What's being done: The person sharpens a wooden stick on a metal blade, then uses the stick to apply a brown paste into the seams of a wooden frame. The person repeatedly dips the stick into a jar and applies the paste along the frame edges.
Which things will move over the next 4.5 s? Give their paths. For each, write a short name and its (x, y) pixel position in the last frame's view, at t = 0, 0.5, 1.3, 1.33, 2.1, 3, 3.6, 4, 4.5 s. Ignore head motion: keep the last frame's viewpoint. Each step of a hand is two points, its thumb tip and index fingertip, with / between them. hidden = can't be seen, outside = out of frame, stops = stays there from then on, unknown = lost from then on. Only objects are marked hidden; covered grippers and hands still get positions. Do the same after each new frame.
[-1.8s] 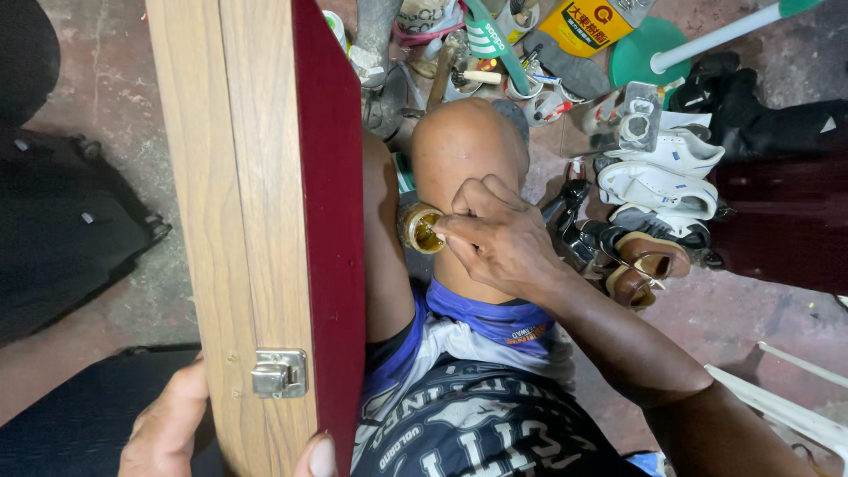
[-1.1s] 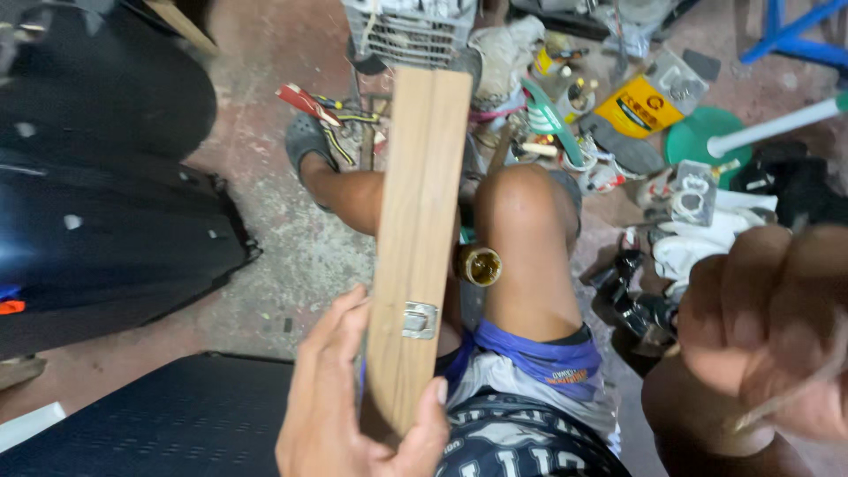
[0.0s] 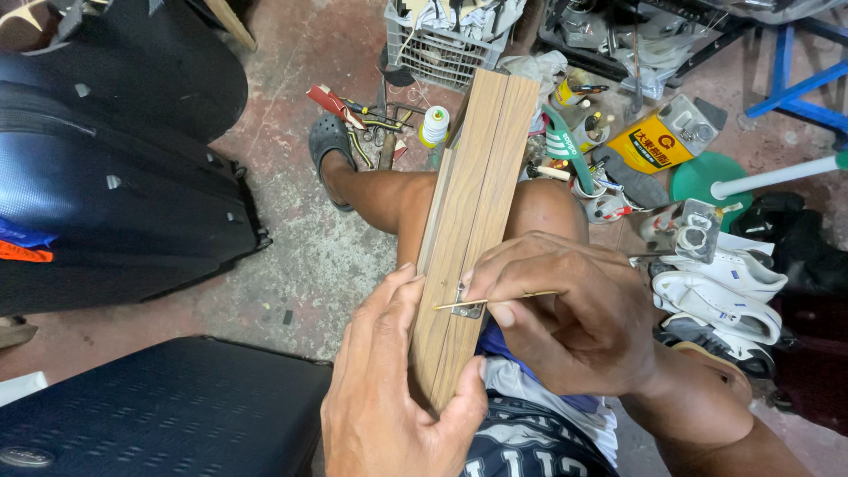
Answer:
wooden box with red panel and metal latch: (468, 236) (475, 234) (477, 233) (476, 233) (475, 237) (474, 234) (474, 232) (453, 223) (319, 238)
thin wooden stick: (498, 299) (457, 310) (477, 321) (478, 322) (485, 303) (486, 318) (470, 336) (632, 286) (665, 204)
left hand: (473, 372)/(410, 277) (477, 365)/(415, 274) (481, 367)/(417, 273) (481, 366)/(417, 273) (482, 367)/(416, 276) (482, 368)/(417, 279) (478, 362)/(416, 274) (460, 344)/(388, 286) (296, 313)/(221, 272)
right hand: (491, 301)/(500, 285) (483, 337)/(483, 311) (466, 326)/(474, 306) (467, 326)/(474, 307) (463, 311)/(473, 298) (469, 322)/(474, 304) (470, 325)/(461, 311) (583, 288)/(587, 268) (661, 207)/(664, 210)

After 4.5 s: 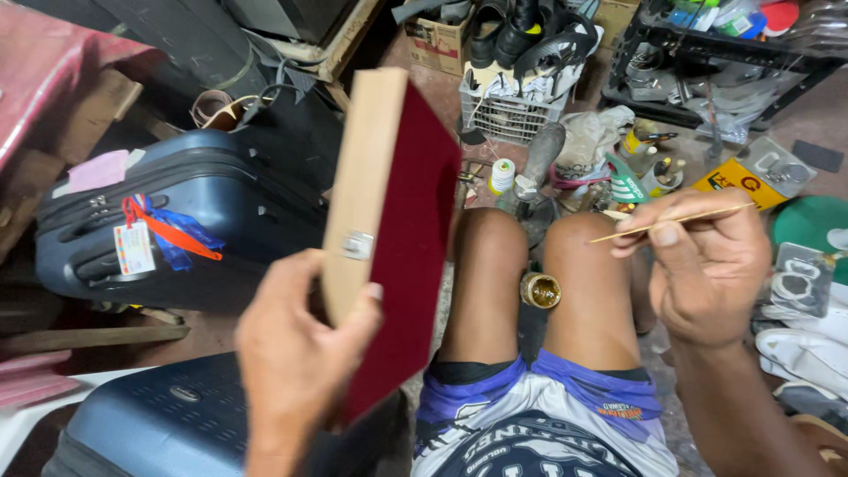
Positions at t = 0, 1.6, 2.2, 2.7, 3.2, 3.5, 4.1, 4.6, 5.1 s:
thin wooden stick: (670, 223) (639, 277) (699, 263) (786, 326) hidden hidden hidden hidden hidden
small glass jar of brown paste: (541, 290) (541, 290) (541, 290) (543, 310) (481, 205) (453, 209) (435, 216) hidden hidden
right hand: (665, 224)/(673, 228) (648, 272)/(644, 270) (727, 263)/(724, 266) (791, 327)/(790, 321) (691, 366)/(688, 363) (704, 360)/(702, 359) (682, 341)/(681, 343) (676, 317)/(675, 320) (681, 303)/(673, 310)

